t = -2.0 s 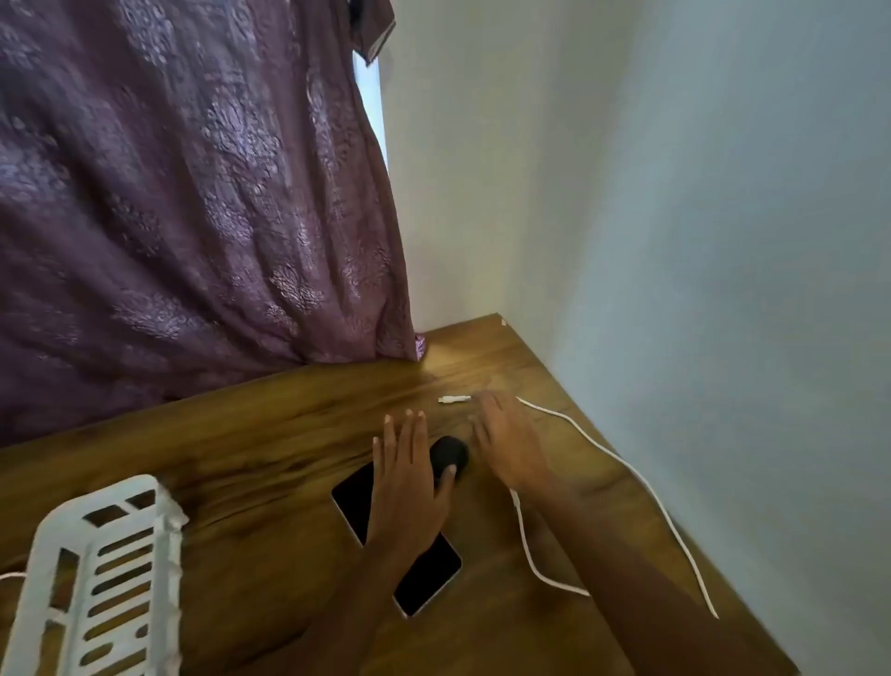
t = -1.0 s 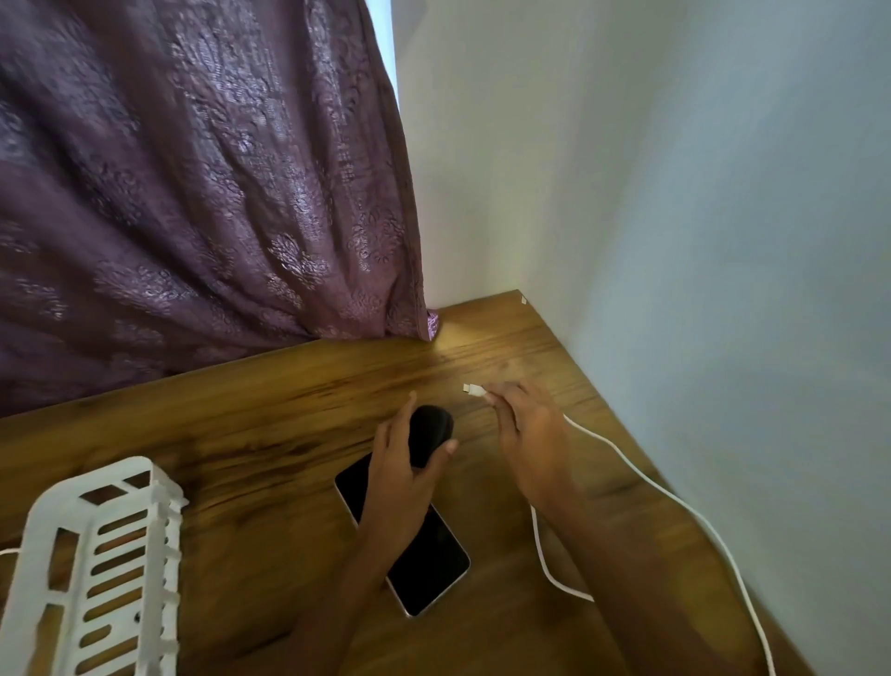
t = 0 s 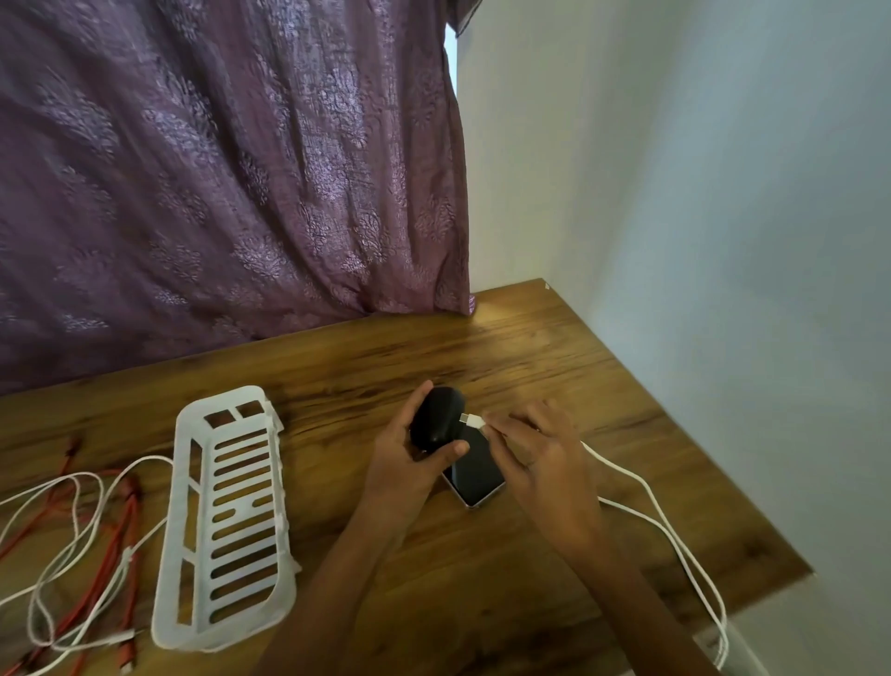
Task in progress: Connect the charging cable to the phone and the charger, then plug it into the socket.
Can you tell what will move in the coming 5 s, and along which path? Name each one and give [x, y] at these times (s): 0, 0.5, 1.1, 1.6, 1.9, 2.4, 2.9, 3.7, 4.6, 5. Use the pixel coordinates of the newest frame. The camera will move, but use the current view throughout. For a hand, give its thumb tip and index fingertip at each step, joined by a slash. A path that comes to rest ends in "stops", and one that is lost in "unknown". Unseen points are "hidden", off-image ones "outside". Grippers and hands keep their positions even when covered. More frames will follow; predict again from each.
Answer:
black earbud case: [437, 417] [436, 419] [445, 416] [464, 402] [475, 390] [485, 375] [488, 380] stops
black smartphone: [466, 467] [466, 467] [466, 467] [466, 467] [466, 467] [466, 467] [466, 467] [456, 451] stops
white charging cable: [651, 496] [654, 501] [654, 498] [652, 487] [654, 478] [627, 454] [618, 453] [636, 489] stops
white charging cable: [643, 517] [643, 517] [643, 517] [643, 517] [643, 517] hidden hidden [651, 514] [619, 532] [531, 484]
left hand: [467, 446]/[435, 375] [467, 451]/[434, 375] [475, 451]/[446, 372] [493, 433]/[466, 359] [498, 425]/[475, 354] [502, 403]/[477, 354] [496, 403]/[475, 356] [479, 436]/[434, 403] [457, 457]/[432, 427] [431, 446]/[427, 442]
right hand: [490, 429]/[486, 413] [488, 431]/[483, 416] [490, 428]/[485, 421] [502, 415]/[497, 414] [513, 407]/[509, 403] [515, 392]/[515, 390] [510, 407]/[513, 400] [553, 452]/[568, 450] [506, 449]/[501, 448] [508, 436]/[507, 434]

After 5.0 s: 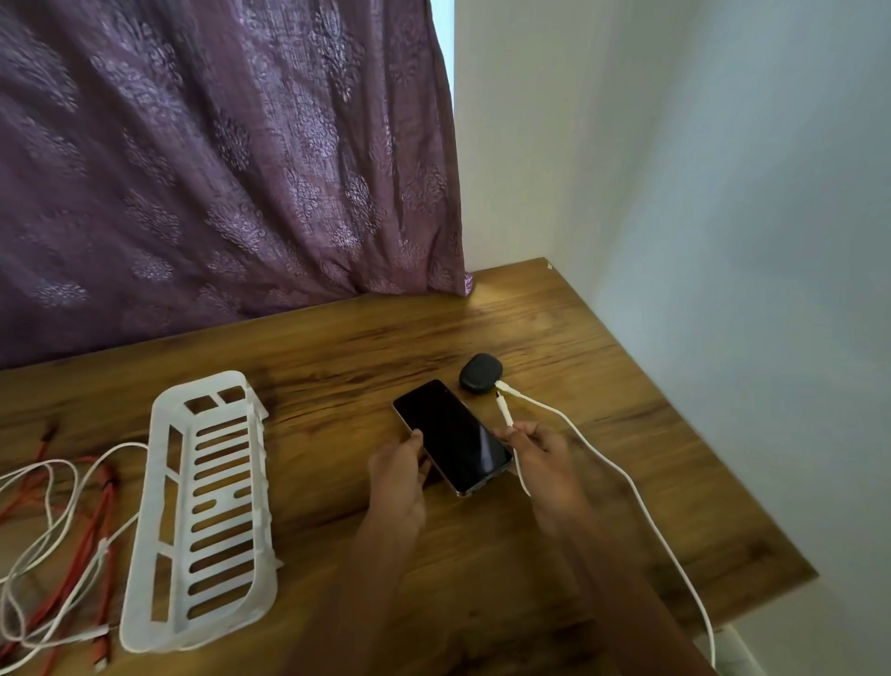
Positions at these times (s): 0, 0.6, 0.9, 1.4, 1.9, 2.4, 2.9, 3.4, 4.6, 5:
black smartphone: [451, 435] [443, 401] [422, 379] [423, 379] [423, 378] [419, 375] [415, 375] [420, 373] [427, 429] [422, 430]
white charging cable: [523, 484] [500, 386] [619, 534] [623, 538] [650, 535] [640, 534] [638, 528] [630, 527] [601, 614] [601, 614]
left hand: [421, 436]/[417, 431] [410, 404]/[425, 396] [387, 383]/[401, 371] [387, 382]/[402, 369] [386, 381]/[404, 370] [383, 378]/[402, 366] [381, 378]/[398, 364] [396, 375]/[406, 357] [406, 428]/[402, 438] [409, 427]/[396, 434]
right hand: [502, 428]/[501, 425] [507, 403]/[501, 393] [491, 427]/[491, 416] [470, 452]/[475, 438] [468, 462]/[474, 442] [464, 450]/[467, 435] [458, 453]/[462, 448] [458, 444]/[462, 448] [489, 434]/[473, 416] [484, 437]/[468, 419]

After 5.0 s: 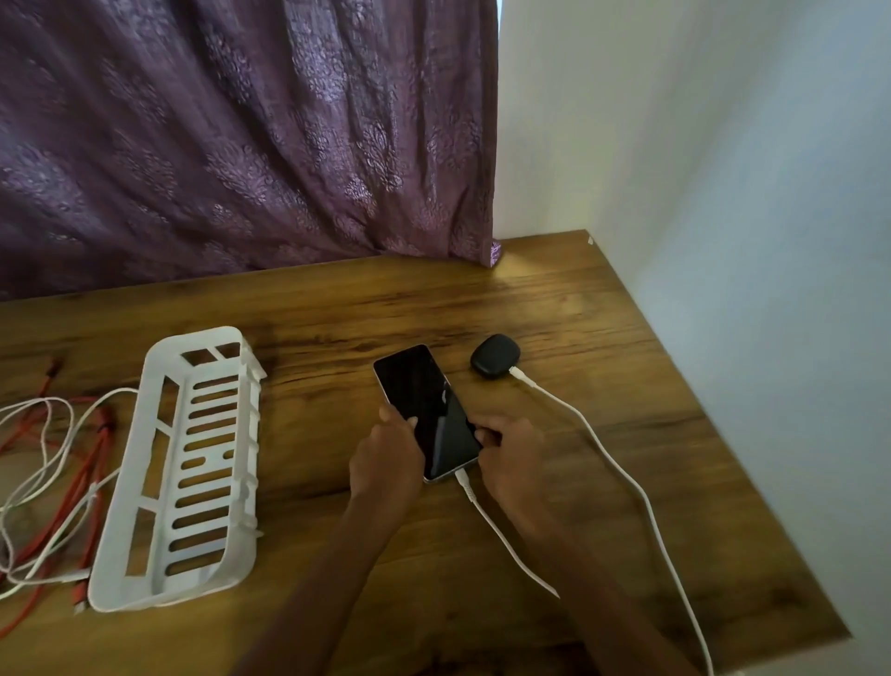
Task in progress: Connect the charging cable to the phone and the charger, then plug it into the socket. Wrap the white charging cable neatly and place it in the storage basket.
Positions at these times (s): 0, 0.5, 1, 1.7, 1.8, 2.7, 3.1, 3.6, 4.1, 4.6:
left hand: [411, 410]/[397, 415] [443, 482]/[418, 466] outside/[610, 662] outside/[698, 668] outside/[697, 667] outside/[675, 665] outside/[584, 668] [472, 595]/[451, 518] [499, 406]/[467, 353] [483, 384]/[482, 340]
right hand: [490, 431]/[475, 409] [512, 469]/[502, 443] outside outside outside outside outside [508, 541]/[559, 492] [497, 384]/[528, 347] [490, 366]/[516, 352]

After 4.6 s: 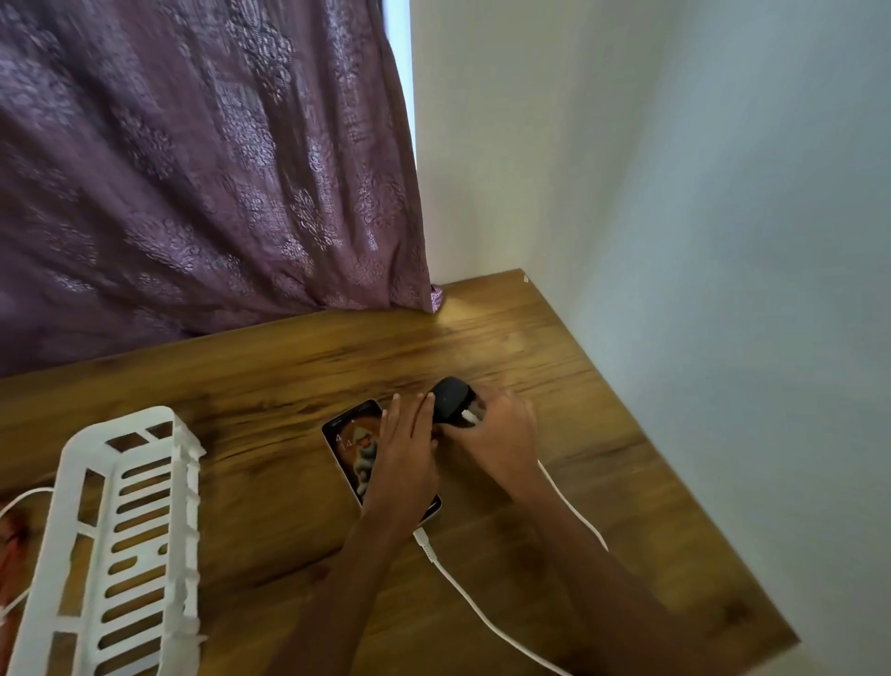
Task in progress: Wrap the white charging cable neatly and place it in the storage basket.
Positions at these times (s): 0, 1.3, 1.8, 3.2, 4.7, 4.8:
black earbud case: [451, 399] [479, 413] [491, 415] [459, 411] stops
black smartphone: [373, 463] [373, 463] [373, 463] [373, 463] [384, 442] [381, 432]
left hand: [432, 432]/[428, 387] [444, 438]/[449, 389] [454, 441]/[453, 383] [454, 426]/[441, 383] [331, 465]/[316, 413] [326, 460]/[310, 406]
right hand: [438, 413]/[463, 394] [511, 426]/[515, 413] [521, 447]/[520, 414] [475, 409]/[482, 402] [429, 464]/[413, 425] [429, 460]/[412, 416]

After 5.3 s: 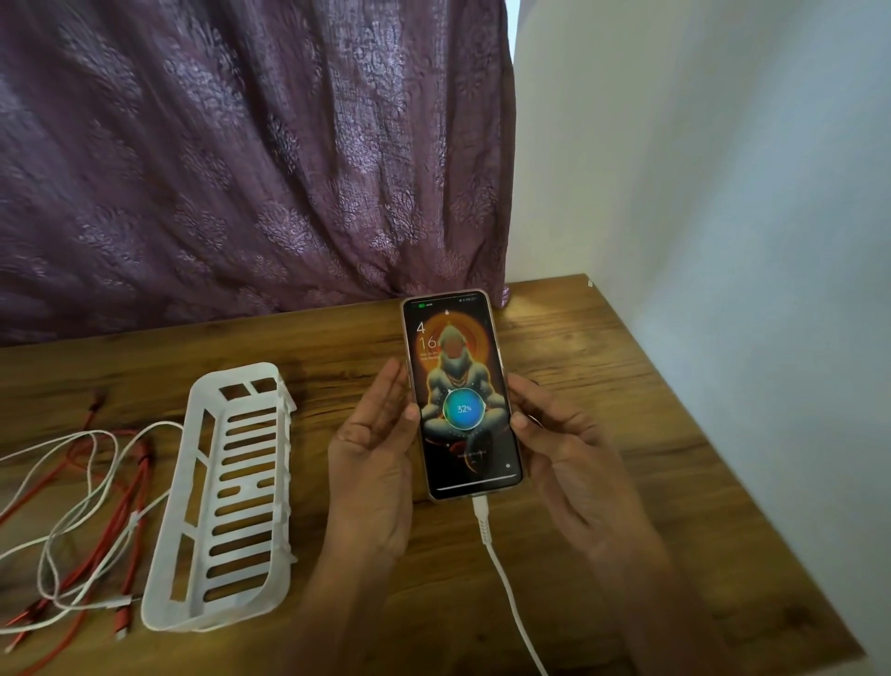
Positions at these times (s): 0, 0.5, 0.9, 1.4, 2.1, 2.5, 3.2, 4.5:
black smartphone: [461, 393] [462, 422] [461, 436] stops
white charging cable: [116, 461] [116, 461] [116, 461] [116, 461] [116, 461] [116, 461] [61, 508] [13, 508]
left hand: [420, 408]/[405, 359] [427, 441]/[417, 396] [437, 453]/[425, 407] [438, 456]/[420, 414] [443, 467]/[424, 425] [321, 554]/[297, 489] outside outside
right hand: [509, 421]/[496, 380] [499, 439]/[485, 409] [498, 443]/[480, 422] [496, 446]/[485, 425] [485, 446]/[480, 423] [377, 486]/[400, 448] [44, 594]/[37, 543] outside

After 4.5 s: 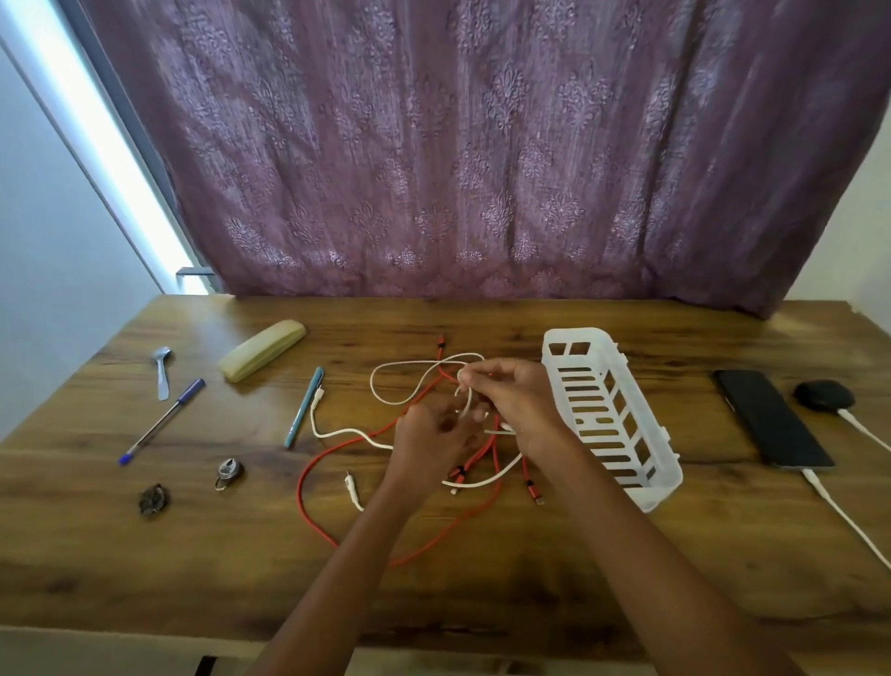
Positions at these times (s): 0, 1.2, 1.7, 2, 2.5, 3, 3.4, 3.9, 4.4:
white charging cable: [464, 393] [433, 355] [469, 358] [458, 339] [433, 314] [452, 350] [474, 345] [454, 349] [427, 324]
left hand: [477, 407]/[483, 414] [399, 309]/[407, 294] [455, 342]/[484, 354] [445, 314]/[468, 325] [407, 292]/[423, 288] [455, 358]/[463, 359] [467, 341]/[487, 362] [438, 328]/[469, 336] [423, 309]/[447, 301]
right hand: [462, 375]/[460, 373] [451, 378]/[444, 370] [473, 300]/[465, 297] [478, 306]/[461, 310] [458, 391]/[456, 380] [460, 331]/[463, 329] [469, 287]/[465, 293] [474, 320]/[469, 343] [456, 423]/[449, 381]

